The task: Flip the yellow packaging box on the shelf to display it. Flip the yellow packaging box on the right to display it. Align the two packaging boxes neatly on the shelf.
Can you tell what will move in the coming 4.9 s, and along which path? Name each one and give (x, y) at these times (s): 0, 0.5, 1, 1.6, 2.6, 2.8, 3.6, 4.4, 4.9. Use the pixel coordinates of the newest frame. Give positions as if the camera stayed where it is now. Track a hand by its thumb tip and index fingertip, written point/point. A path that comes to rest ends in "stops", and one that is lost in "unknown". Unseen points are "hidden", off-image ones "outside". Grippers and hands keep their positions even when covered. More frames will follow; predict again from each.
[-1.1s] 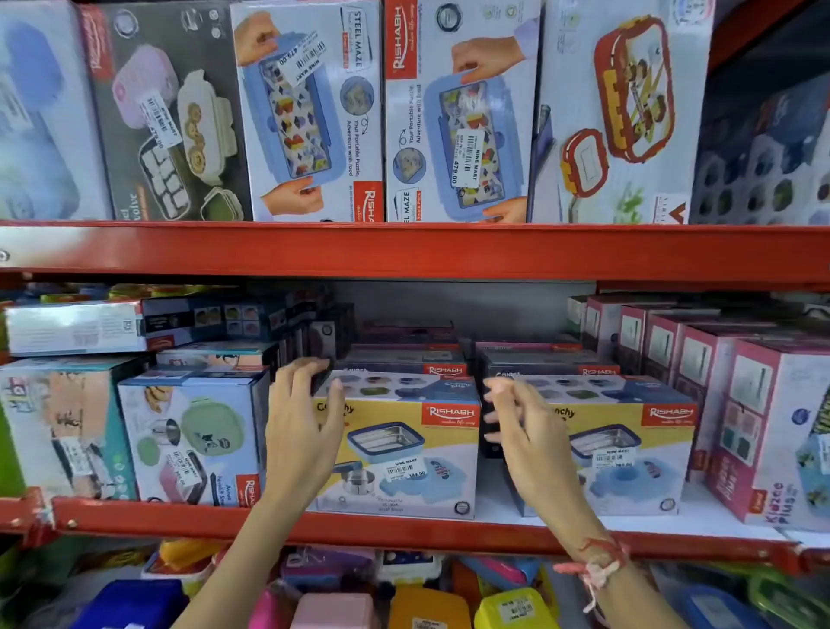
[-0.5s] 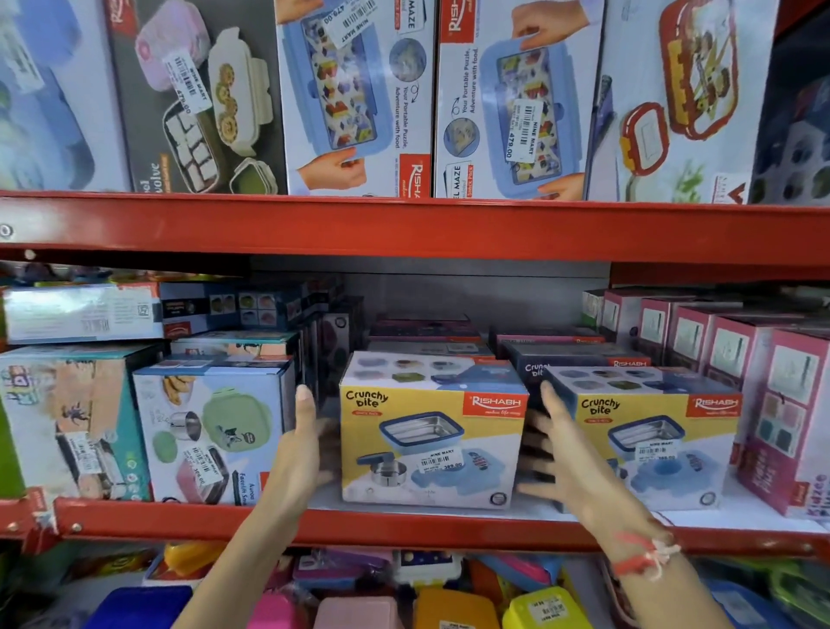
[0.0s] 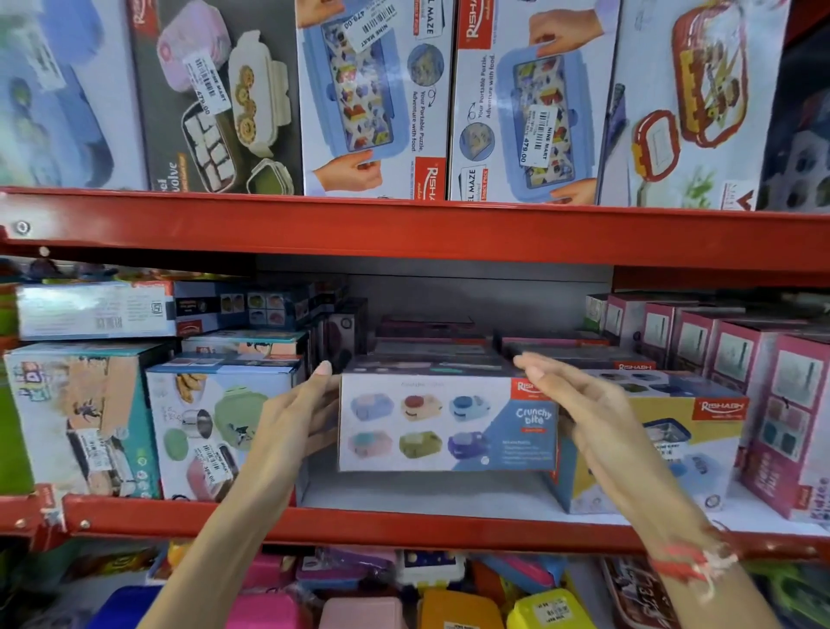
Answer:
yellow and purple Crunchy Bite box: (447, 418) (434, 398) (426, 434) (421, 435) (421, 435) (421, 435) (421, 435) (421, 435) (433, 440)
yellow and purple Crunchy Bite box: (658, 441) (658, 441) (658, 441) (658, 441) (658, 441) (682, 447) (635, 433) stops
left hand: (331, 367)/(356, 381) (356, 446)/(347, 398) (357, 492)/(339, 432) (350, 463)/(332, 424) (555, 400)/(566, 454) (549, 393)/(574, 420) (568, 450)/(560, 408) (349, 457)/(350, 429) (308, 444)/(348, 417)
right hand: (529, 373)/(508, 364) (510, 442)/(517, 378) (498, 454)/(509, 412) (512, 455)/(516, 419) (751, 405)/(721, 420) (763, 385)/(738, 406) (691, 445)/(721, 402) (544, 471)/(544, 429) (538, 445)/(531, 410)

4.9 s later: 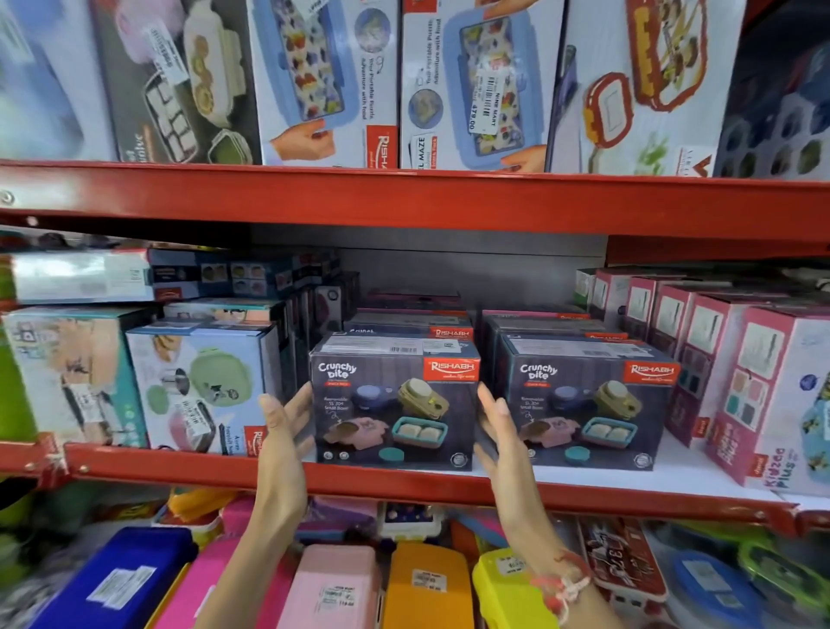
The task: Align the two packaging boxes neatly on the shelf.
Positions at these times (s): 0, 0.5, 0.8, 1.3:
left hand: (266, 399)/(314, 379) (261, 408)/(312, 385) (282, 419)/(301, 399) (540, 427)/(510, 397)
right hand: (484, 405)/(481, 374) (488, 418)/(481, 394) (526, 425)/(499, 395) (685, 418)/(686, 406)

